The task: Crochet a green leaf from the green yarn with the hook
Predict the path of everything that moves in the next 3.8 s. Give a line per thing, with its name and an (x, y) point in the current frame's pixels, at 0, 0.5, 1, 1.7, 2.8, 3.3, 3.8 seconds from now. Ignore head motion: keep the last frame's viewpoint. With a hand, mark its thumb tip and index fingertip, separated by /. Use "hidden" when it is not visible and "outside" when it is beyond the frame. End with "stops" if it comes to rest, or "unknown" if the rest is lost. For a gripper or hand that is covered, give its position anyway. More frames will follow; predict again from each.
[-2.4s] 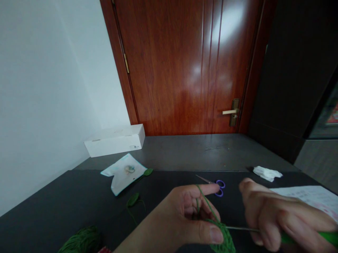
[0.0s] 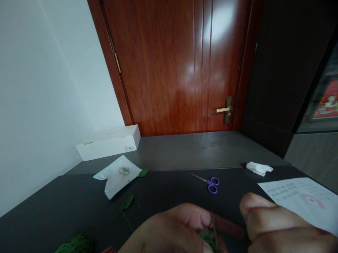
green-handled crochet hook: hidden hidden hidden (236, 241) hidden (289, 238) (271, 209)
green crochet leaf in progress: (210, 242) (211, 244) (211, 246) (209, 211) (208, 228) (212, 237) (211, 238)
left hand: outside/(243, 245) outside/(241, 247) outside (213, 211)/(206, 179) (220, 229)/(205, 178) outside/(220, 194) outside/(234, 220)

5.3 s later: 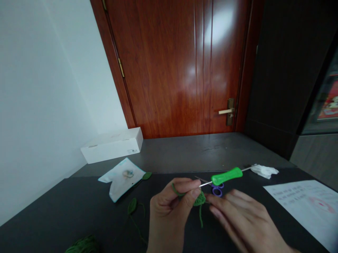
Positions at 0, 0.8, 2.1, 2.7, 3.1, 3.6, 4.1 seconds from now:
green-handled crochet hook: (227, 176) (244, 199) (256, 204) (250, 196) (254, 200) (250, 224) (216, 218)
green crochet leaf in progress: (198, 198) (192, 207) (208, 227) (208, 218) (202, 211) (192, 204) (191, 205)
left hand: (198, 189)/(201, 186) (195, 201)/(193, 170) (163, 181)/(167, 166) (148, 170)/(183, 162) unknown
right hand: (217, 212)/(204, 204) (219, 182)/(208, 207) (211, 227)/(236, 227) (214, 221)/(237, 216) (205, 214)/(228, 213) (196, 217)/(209, 222) (213, 246)/(193, 231)

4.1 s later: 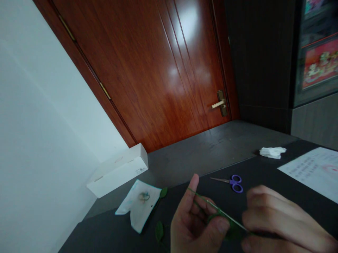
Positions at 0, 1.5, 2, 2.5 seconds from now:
green-handled crochet hook: (259, 235) hidden hidden (303, 242)
green crochet leaf in progress: (227, 226) (227, 226) (226, 231) (232, 242)
left hand: (224, 218)/(197, 176) (224, 222)/(194, 178) (228, 228)/(205, 181) (233, 246)/(216, 190)

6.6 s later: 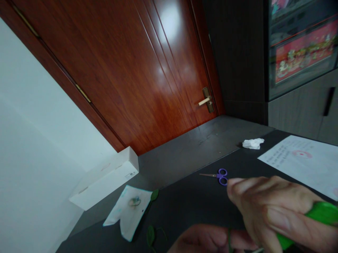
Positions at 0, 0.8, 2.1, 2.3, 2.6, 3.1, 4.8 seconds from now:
green-handled crochet hook: (304, 225) (252, 194) hidden outside outside hidden outside
green crochet leaf in progress: hidden (218, 245) outside outside outside outside outside
right hand: (273, 214)/outside (225, 173)/(243, 223) unknown

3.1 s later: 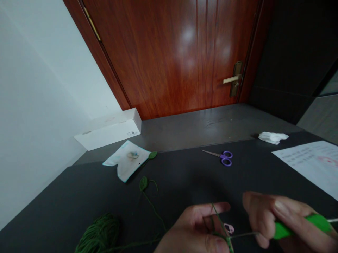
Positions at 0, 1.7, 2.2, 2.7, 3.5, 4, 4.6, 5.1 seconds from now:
green-handled crochet hook: hidden (259, 237) hidden hidden (268, 207) outside outside (266, 208)
green crochet leaf in progress: (224, 242) (219, 224) (213, 216) (219, 230) (221, 241) (226, 248) (228, 251) (222, 231)
left hand: outside/(227, 209) (219, 219)/(196, 179) (217, 215)/(197, 179) (220, 223)/(207, 187) (225, 241)/(224, 205) outside/(246, 231) outside/(255, 240) (228, 232)/(217, 195)

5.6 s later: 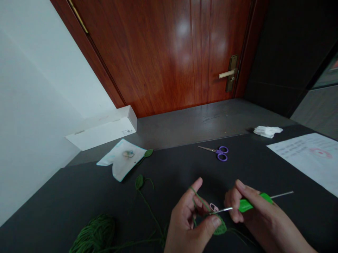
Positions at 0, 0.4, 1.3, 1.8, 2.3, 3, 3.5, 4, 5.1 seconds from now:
green-handled crochet hook: (254, 202) (238, 231) (283, 216) (253, 206) (260, 202) (247, 234) (243, 240) hidden (287, 226)
green crochet leaf in progress: (217, 224) (212, 220) (226, 244) (220, 225) (220, 226) (213, 217) (218, 223) (218, 230) (215, 223)
left hand: (217, 216)/(202, 179) (213, 208)/(185, 176) (228, 251)/(226, 211) (220, 221)/(202, 185) (222, 226)/(202, 185) (214, 212)/(198, 180) (216, 217)/(206, 186) (216, 224)/(210, 192) (215, 216)/(203, 183)
right hand: (233, 181)/(235, 213) (238, 244)/(232, 248) (262, 194)/(261, 235) (235, 184)/(230, 217) (237, 182)/(242, 216) (256, 250)/(242, 251) outside/(224, 249) unknown

